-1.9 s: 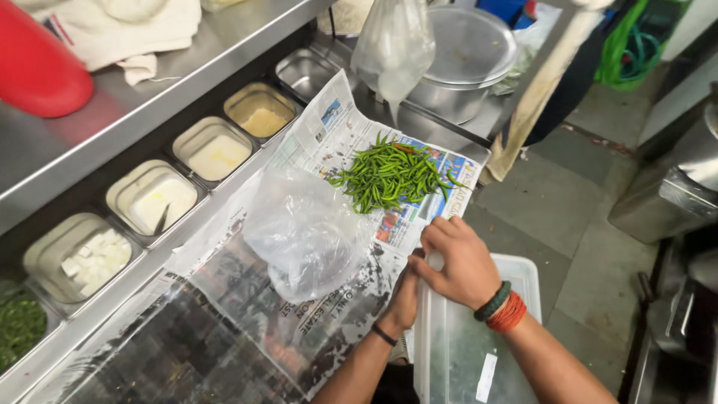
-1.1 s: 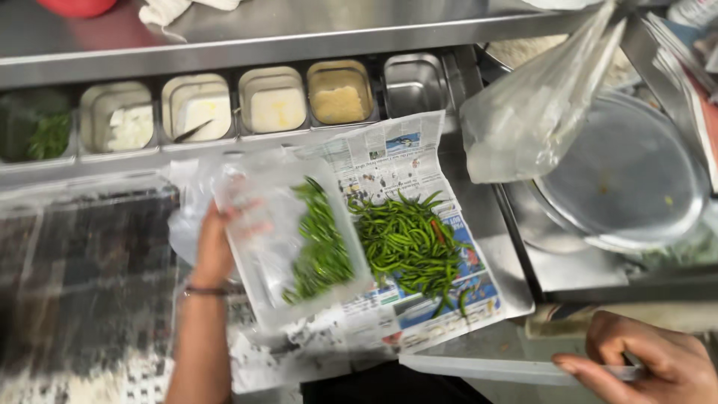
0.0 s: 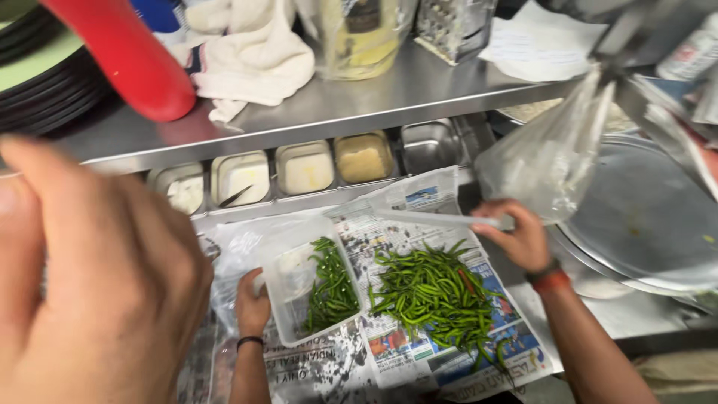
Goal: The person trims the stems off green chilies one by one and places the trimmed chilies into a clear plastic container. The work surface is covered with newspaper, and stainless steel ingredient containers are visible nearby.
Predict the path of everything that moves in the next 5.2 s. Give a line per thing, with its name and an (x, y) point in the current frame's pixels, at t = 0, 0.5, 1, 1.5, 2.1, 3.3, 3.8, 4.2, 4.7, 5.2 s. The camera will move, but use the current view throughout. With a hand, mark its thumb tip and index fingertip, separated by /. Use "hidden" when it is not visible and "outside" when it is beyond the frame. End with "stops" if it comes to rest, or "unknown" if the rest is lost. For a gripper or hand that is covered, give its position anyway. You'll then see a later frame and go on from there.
clear plastic container: (311, 281) (319, 247) (319, 247) (319, 247) (319, 247) (319, 247) (319, 247) (313, 244) (307, 243) (319, 237)
clear plastic lid with white label: (440, 220) (435, 186) (450, 189) (451, 229) (451, 229) (451, 229) (451, 229) (441, 231) (461, 217) (515, 245)
thin translucent plastic bag: (241, 258) (238, 211) (204, 212) (348, 260) (592, 340) (597, 110) (576, 147) (606, 144) stops
pile of green chilies: (435, 294) (435, 294) (435, 294) (435, 294) (435, 294) (435, 294) (435, 294) (435, 294) (435, 294) (434, 270)
left hand: (265, 284)/(259, 269) (240, 220)/(239, 202) (218, 246)/(207, 236) outside outside (504, 341)/(504, 319) (418, 304)/(412, 290) (315, 276)/(277, 267) (267, 273)/(255, 260) (450, 308)/(444, 265)
right hand: (475, 227)/(490, 218) (458, 201)/(459, 179) (438, 232)/(449, 201) (454, 320)/(441, 296) (575, 357)/(536, 324) (571, 154)/(601, 111) (577, 154)/(586, 134) (489, 270)/(479, 246) (496, 249)/(502, 242) (498, 301)/(498, 284)

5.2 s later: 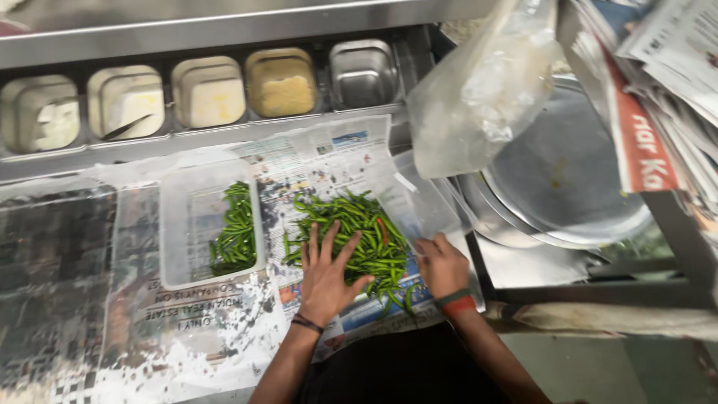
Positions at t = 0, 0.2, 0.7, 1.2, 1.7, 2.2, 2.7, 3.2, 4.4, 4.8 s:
clear plastic container: (210, 223) (210, 223) (210, 223) (210, 223) (210, 223) (215, 227) (221, 233) (224, 231) (238, 221) (238, 221)
clear plastic lid with white label: (429, 202) (413, 200) stops
pile of green chilies: (350, 238) (350, 238) (336, 228) (341, 227) (342, 229) (336, 225) stops
left hand: (369, 275)/(357, 233) (354, 262)/(354, 220) (319, 247)/(325, 212) (351, 283)/(315, 253) (352, 284)/(319, 258) (268, 265)/(262, 257) (267, 282)/(265, 281) (276, 270)/(269, 269) (268, 277)/(264, 281) (366, 260)/(364, 251)
right hand: (419, 258)/(417, 242) (404, 247)/(411, 232) (353, 283)/(349, 245) (367, 279)/(370, 247) (378, 277)/(376, 256) (345, 266)/(336, 233) (340, 265)/(336, 230) (350, 268)/(342, 231) (398, 232)/(402, 218) (391, 230)/(393, 231)

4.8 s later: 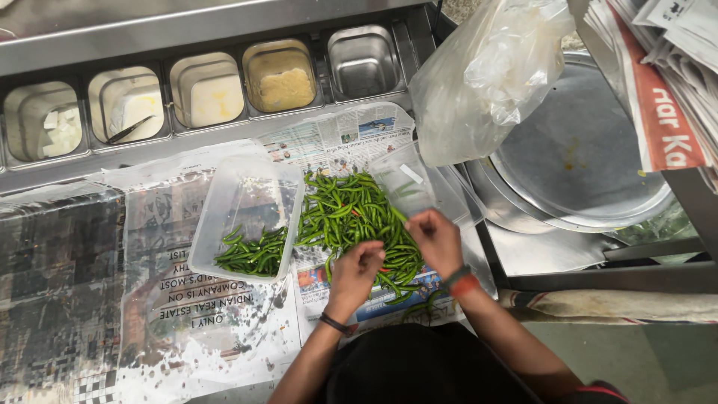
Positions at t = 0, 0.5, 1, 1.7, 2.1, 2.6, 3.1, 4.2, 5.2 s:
small bunch of green chilies: hidden hidden (384, 277) (379, 259) (357, 247) (385, 263) (375, 276) (365, 262) (341, 278)
left hand: (382, 255)/(379, 246) (391, 268)/(384, 227) (393, 274)/(389, 278) (387, 256)/(383, 259) (361, 253)/(372, 248) (394, 268)/(384, 259) (381, 278)/(386, 289) (372, 260)/(367, 246) (341, 273)/(350, 265)
right hand: (407, 224)/(408, 225) (385, 255)/(395, 261) (390, 256)/(398, 256) (389, 275)/(388, 272) (397, 205)/(389, 189) (395, 248)/(391, 252) (379, 257)/(388, 272) (377, 251)/(373, 251) (352, 242)/(349, 236)

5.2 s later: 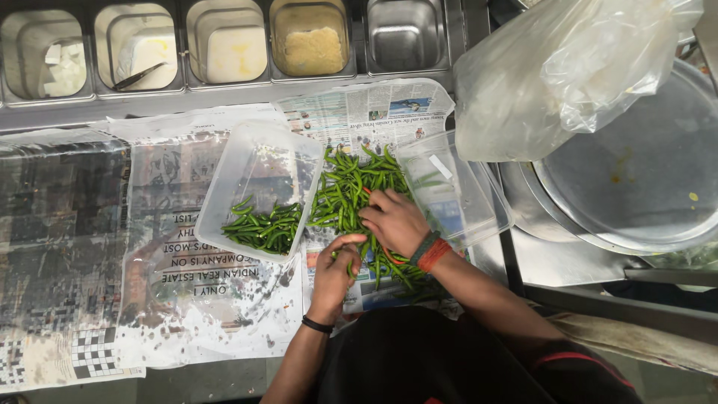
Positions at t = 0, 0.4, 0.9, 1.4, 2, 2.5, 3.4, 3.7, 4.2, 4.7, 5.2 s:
small bunch of green chilies: (350, 258) (380, 251) (362, 242) (348, 250) (347, 243) (374, 255) (373, 237) (357, 234) (368, 240) (365, 246) (372, 258)
left hand: (351, 253)/(361, 246) (392, 249)/(386, 244) (371, 243)/(365, 251) (358, 244)/(369, 233) (362, 233)/(361, 235) (388, 255)/(384, 244) (387, 235)/(389, 231) (367, 228)/(372, 232) (381, 239)/(381, 243) (380, 242)/(379, 244) (390, 251)/(382, 253)
right hand: (367, 223)/(365, 217) (389, 236)/(394, 235) (363, 220)/(373, 221) (391, 202)/(386, 191) (405, 219)/(398, 202) (386, 242)/(388, 240) (389, 251)/(396, 239) (388, 259)/(398, 257) (406, 239)/(399, 255) (396, 233)/(398, 264) (393, 235)/(404, 245)

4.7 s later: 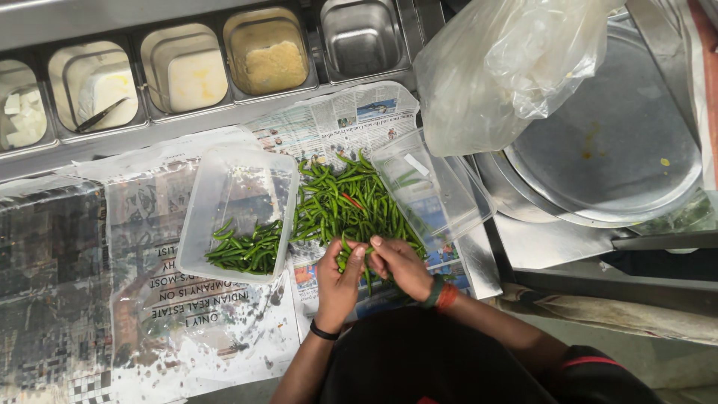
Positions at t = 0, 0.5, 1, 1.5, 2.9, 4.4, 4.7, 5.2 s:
small bunch of green chilies: (348, 254) (355, 265) (340, 257) (353, 256) (332, 264) (337, 259) (360, 265) (352, 271)
left hand: (361, 248)/(361, 250) (372, 256)/(365, 258) (351, 244)/(355, 237) (371, 248)/(365, 254) (347, 247)/(349, 264) (342, 254)/(337, 239) (377, 263)/(375, 261) (370, 258)/(368, 274)
right hand: (377, 236)/(383, 268) (374, 240)/(387, 247) (377, 215)/(382, 215) (379, 263)/(388, 262) (368, 239)/(379, 233) (351, 253)/(356, 248) (369, 243)/(380, 260) (365, 196)/(369, 200)

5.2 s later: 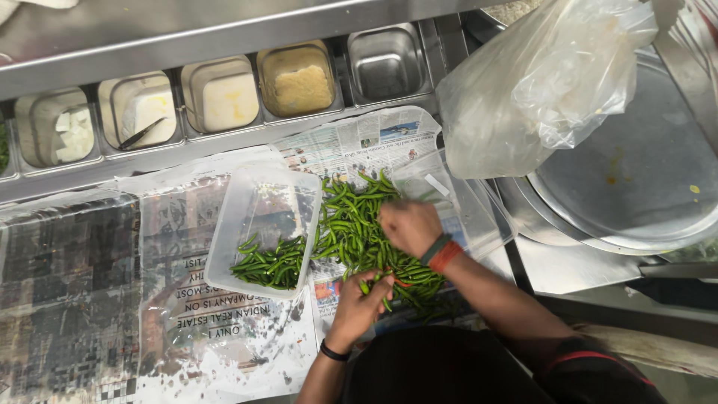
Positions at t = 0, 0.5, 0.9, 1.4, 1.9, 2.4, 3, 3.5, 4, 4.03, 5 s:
small bunch of green chilies: (371, 288) (354, 267) (361, 274) (347, 267) (378, 266) (349, 270) (371, 269) (358, 271) (375, 273) (376, 274) (373, 286)
left hand: (389, 276)/(387, 292) (372, 261)/(375, 249) (367, 254)/(374, 257) (364, 252)/(355, 257) (401, 267)/(399, 268) (364, 258)/(369, 250) (391, 267)/(387, 269) (381, 267)/(372, 269) (388, 267)/(385, 254) (388, 265)/(385, 253) (392, 271)/(382, 271)
right hand: (386, 216)/(389, 220) (391, 247)/(396, 239) (385, 284)/(385, 279) (382, 208)/(389, 202) (394, 241)/(400, 243) (393, 257)/(398, 254) (392, 245)/(397, 248) (398, 253)/(409, 259) (395, 265)/(394, 254) (395, 267)/(392, 254) (390, 278)/(390, 276)

